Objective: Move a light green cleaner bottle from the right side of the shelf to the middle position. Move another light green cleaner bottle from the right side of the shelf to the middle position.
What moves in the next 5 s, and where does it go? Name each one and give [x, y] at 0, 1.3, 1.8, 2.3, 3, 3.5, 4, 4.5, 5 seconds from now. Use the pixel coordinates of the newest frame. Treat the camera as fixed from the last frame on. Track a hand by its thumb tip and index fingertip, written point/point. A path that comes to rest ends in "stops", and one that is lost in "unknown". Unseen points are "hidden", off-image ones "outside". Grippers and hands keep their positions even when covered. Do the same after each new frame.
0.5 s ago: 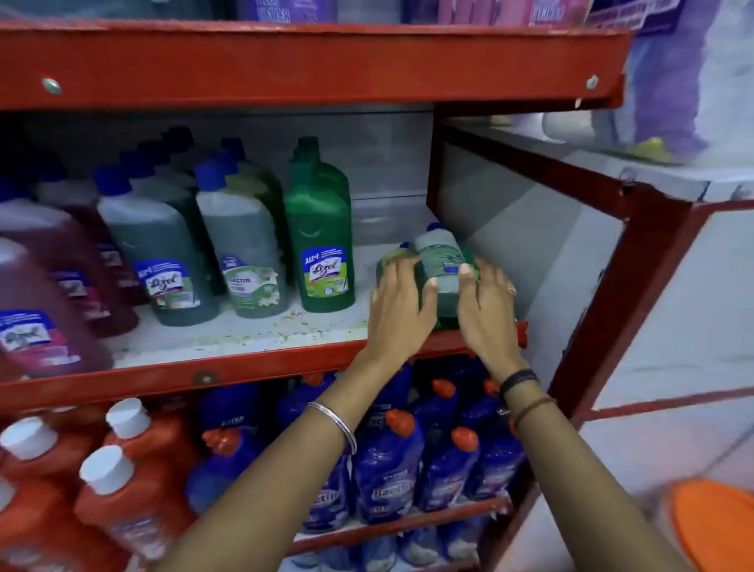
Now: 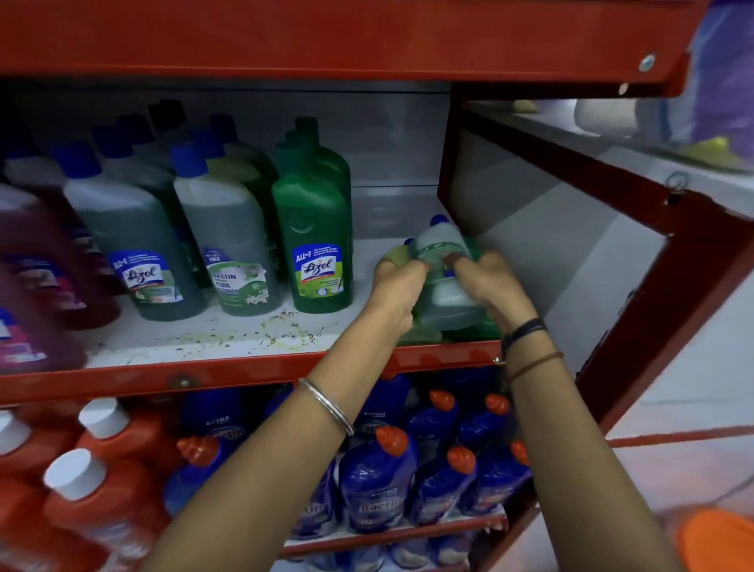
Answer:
grey-green Lizol bottle with blue cap: [445, 275] [123, 272] [94, 269] [120, 269] [99, 271] stops
light green Bactin bottle with blue cap: [403, 295] [403, 295] [403, 295] [403, 295] [403, 295] [398, 286] [391, 261] [219, 255] [197, 267]
left hand: [431, 265]/[424, 261] [114, 332]/[86, 281] [55, 343]/[75, 312] [112, 354]/[83, 285] [233, 309]/[229, 261] [397, 290]/[384, 298] [387, 310]/[366, 275] [209, 319]/[186, 264] [201, 322]/[186, 305]
right hand: [444, 255]/[451, 264] [119, 317]/[158, 269] [46, 304]/[113, 277] [123, 316]/[144, 281] [294, 281]/[307, 271] [413, 292]/[424, 294] [385, 296]/[400, 279] [226, 314]/[246, 270] [196, 303]/[212, 274]

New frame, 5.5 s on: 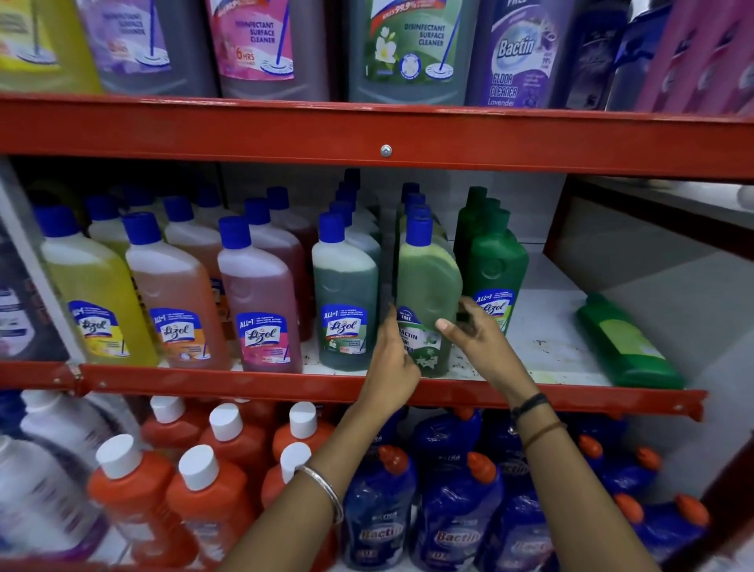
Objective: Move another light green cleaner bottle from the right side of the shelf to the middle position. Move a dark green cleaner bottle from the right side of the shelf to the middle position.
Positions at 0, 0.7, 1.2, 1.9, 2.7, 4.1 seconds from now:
dark green Lizol bottle with green cap: [627, 343] [627, 343] [624, 341] [539, 298] [504, 302] [506, 309]
left hand: [404, 356]/[393, 302] [450, 341]/[449, 303] [633, 351]/[602, 337] [540, 343]/[505, 295] [473, 370]/[498, 342] [480, 371]/[470, 307]
right hand: [435, 322]/[436, 301] [483, 330]/[479, 310] [631, 334]/[639, 341] [552, 321]/[564, 289] [497, 326]/[501, 311] [531, 332]/[521, 330]

